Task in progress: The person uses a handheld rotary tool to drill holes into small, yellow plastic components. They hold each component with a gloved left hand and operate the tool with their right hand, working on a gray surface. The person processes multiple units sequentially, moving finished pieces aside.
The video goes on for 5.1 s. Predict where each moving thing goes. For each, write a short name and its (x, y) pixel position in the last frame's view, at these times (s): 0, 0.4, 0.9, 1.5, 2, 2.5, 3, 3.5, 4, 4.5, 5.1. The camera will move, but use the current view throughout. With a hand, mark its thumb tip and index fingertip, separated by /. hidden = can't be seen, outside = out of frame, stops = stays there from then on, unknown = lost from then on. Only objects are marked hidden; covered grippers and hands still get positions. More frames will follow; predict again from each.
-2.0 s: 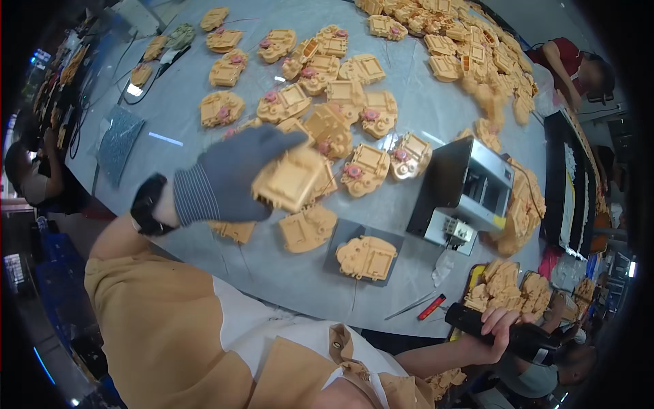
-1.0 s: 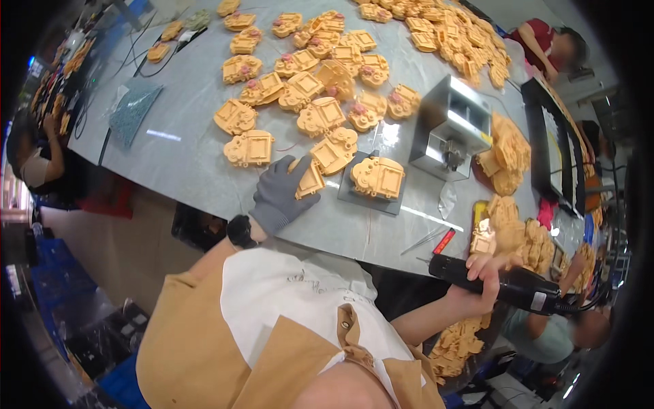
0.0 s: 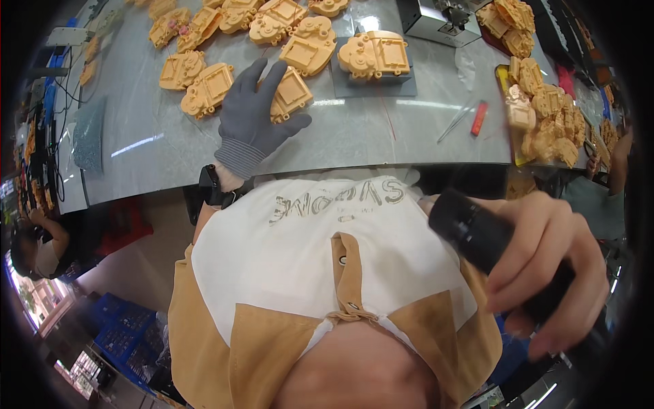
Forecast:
black electric screwdriver: (511, 266) (534, 158) (542, 32) (480, 36) (441, 47) (442, 53) (422, 45) (388, 50) (450, 52) (515, 47) (483, 69)
yellow plastic housing: (374, 55) (374, 55) (374, 55) (383, 70) (387, 75) (388, 74) (388, 74) (396, 75) (389, 74) stops
yellow plastic housing: (287, 93) (285, 95) (256, 81) stops
left hand: (301, 115)/(286, 63) (300, 128)/(284, 70) (286, 94)/(270, 44) (382, 97)/(368, 40) (379, 106)/(367, 53) (379, 107)/(373, 56) stops
right hand: (508, 328)/(543, 344) (547, 172)/(583, 133) (518, 4)/(536, 4) (479, 31)/outside (452, 54)/(456, 2) (449, 59)/(452, 8) (412, 55)/(418, 13) (392, 73)/(383, 14) (440, 57)/(467, 18) (503, 29)/(522, 12) (474, 61)/(504, 29)

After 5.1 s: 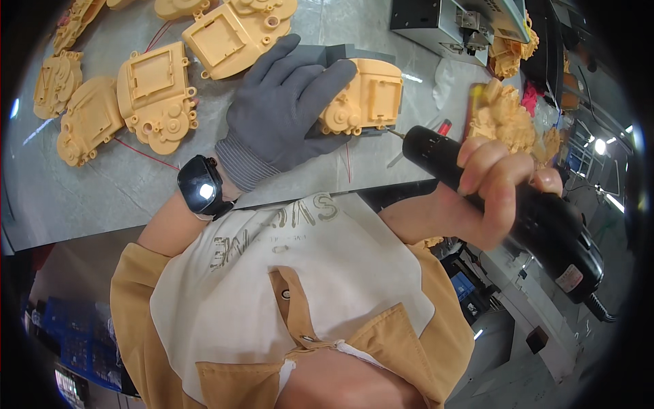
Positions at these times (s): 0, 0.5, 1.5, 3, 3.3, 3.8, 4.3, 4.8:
black electric screwdriver: (508, 202) (503, 181) (539, 188) (546, 171) (519, 224) (492, 198) (482, 209) (480, 207)
yellow plastic housing: (361, 97) (363, 98) (363, 99) (399, 82) (110, 249) hidden hidden hidden
yellow plastic housing: (157, 97) (157, 97) (157, 97) (157, 97) (157, 97) (157, 97) (388, 129) (366, 93)
left hand: (338, 129)/(350, 65) (336, 131)/(351, 68) (333, 131)/(351, 64) (380, 89)/(362, 24) (111, 265)/(106, 250) (196, 111)/(116, 60) (354, 173)/(416, 146) (326, 96)/(386, 95)
right hand: (505, 188)/(559, 174) (485, 171)/(541, 152) (535, 162)/(590, 149) (574, 187)/(581, 173) (543, 230)/(549, 225) (512, 201)/(524, 185) (494, 202)/(507, 189) (492, 202)/(503, 186)

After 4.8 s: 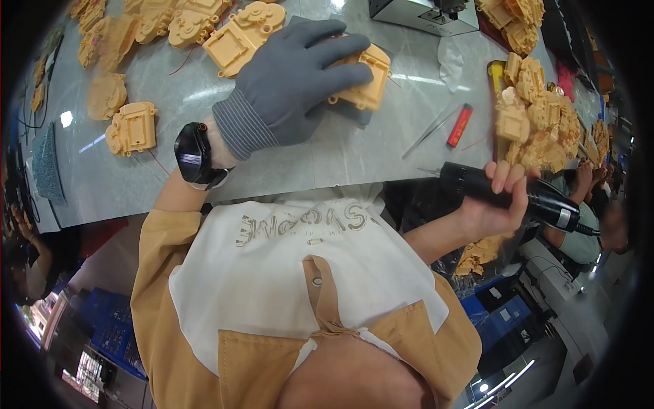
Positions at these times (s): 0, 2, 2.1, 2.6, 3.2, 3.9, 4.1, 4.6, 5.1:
black electric screwdriver: (511, 194) (555, 160) (565, 156) (555, 6) (506, 132) (440, 95) (482, 116) (542, 32) (422, 116)
yellow plastic housing: (352, 78) (330, 85) (328, 81) (324, 78) (332, 81) (331, 82) (322, 80) stops
left hand: (312, 86)/(363, 72) (342, 124)/(360, 60) (342, 120)/(353, 53) (330, 126)/(328, 41) (330, 122)/(322, 59) (324, 127)/(315, 63) (321, 130)/(310, 64) (305, 112)/(307, 64) (294, 98)/(311, 64)
right hand: (523, 185)/(535, 166) (559, 151)/(581, 124) (568, 137)/(591, 113) unknown

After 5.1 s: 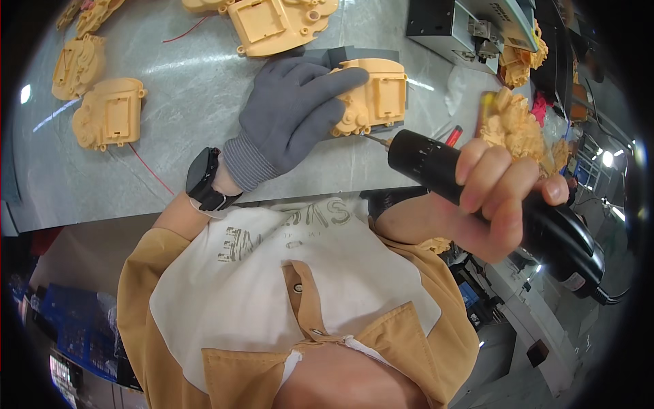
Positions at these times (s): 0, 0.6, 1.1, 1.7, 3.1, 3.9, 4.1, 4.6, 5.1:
black electric screwdriver: (501, 200) (485, 187) (483, 195) (481, 196) (523, 205) (544, 151) (536, 120) (515, 91) (526, 102)
left hand: (326, 106)/(352, 74) (340, 137)/(359, 82) (334, 128)/(359, 85) (336, 129)/(362, 85) (332, 128)/(362, 77) (342, 135)/(347, 56) (340, 138)/(345, 55) (343, 137)/(340, 48) (350, 107)/(331, 37)
right hand: (511, 219)/(564, 194) (488, 188)/(550, 157) (494, 212)/(552, 180) (477, 207)/(542, 174) (523, 204)/(575, 185) (537, 145)/(601, 99) (511, 84)/(581, 43) (457, 40)/outside (525, 96)/(551, 76)

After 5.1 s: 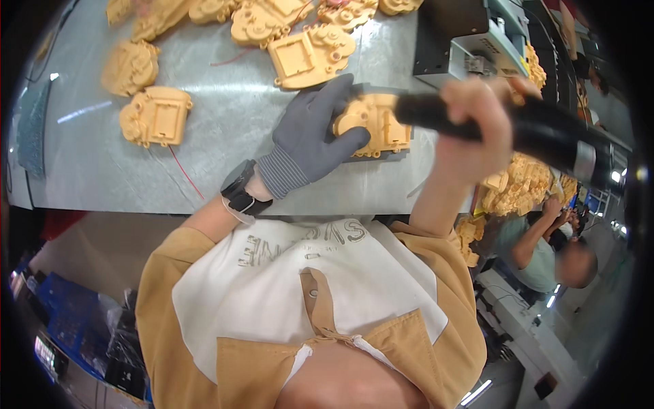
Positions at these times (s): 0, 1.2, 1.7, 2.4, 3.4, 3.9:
black electric screwdriver: (506, 127) (517, 243) (512, 256) (508, 230) (558, 121) (514, 207)
yellow plastic housing: (155, 117) (155, 117) (388, 129) (410, 136) (385, 120) (389, 124)
left hand: (367, 139)/(355, 77) (119, 156)/(101, 127) (375, 158)/(408, 97) (393, 146)/(439, 119) (380, 162)/(415, 90) (365, 149)/(393, 100)
right hand: (503, 122)/(527, 101) (537, 249)/(553, 230) (528, 264)/(548, 246) (523, 230)/(542, 208) (545, 93)/(564, 95) (509, 180)/(538, 160)

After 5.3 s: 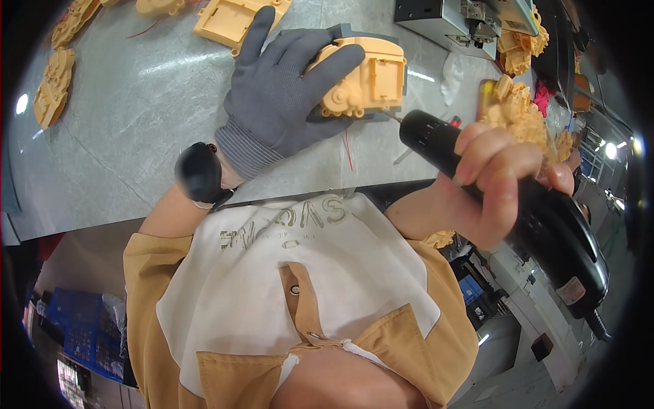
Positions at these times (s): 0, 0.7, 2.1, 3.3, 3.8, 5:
black electric screwdriver: (513, 202) (498, 214) (511, 197) (518, 167) (569, 174) (492, 204)
yellow plastic housing: (363, 77) (363, 78) (394, 69) (370, 78) (363, 78) (362, 77)
left hand: (341, 112)/(365, 50) (346, 117)/(369, 53) (383, 110)/(389, 87) (362, 108)/(405, 47) (344, 113)/(351, 43) (341, 118)/(351, 48)
right hand: (504, 186)/(570, 172) (483, 204)/(563, 199) (519, 198)/(567, 187) (502, 133)/(554, 100) (583, 146)/(594, 135) (462, 192)/(567, 173)

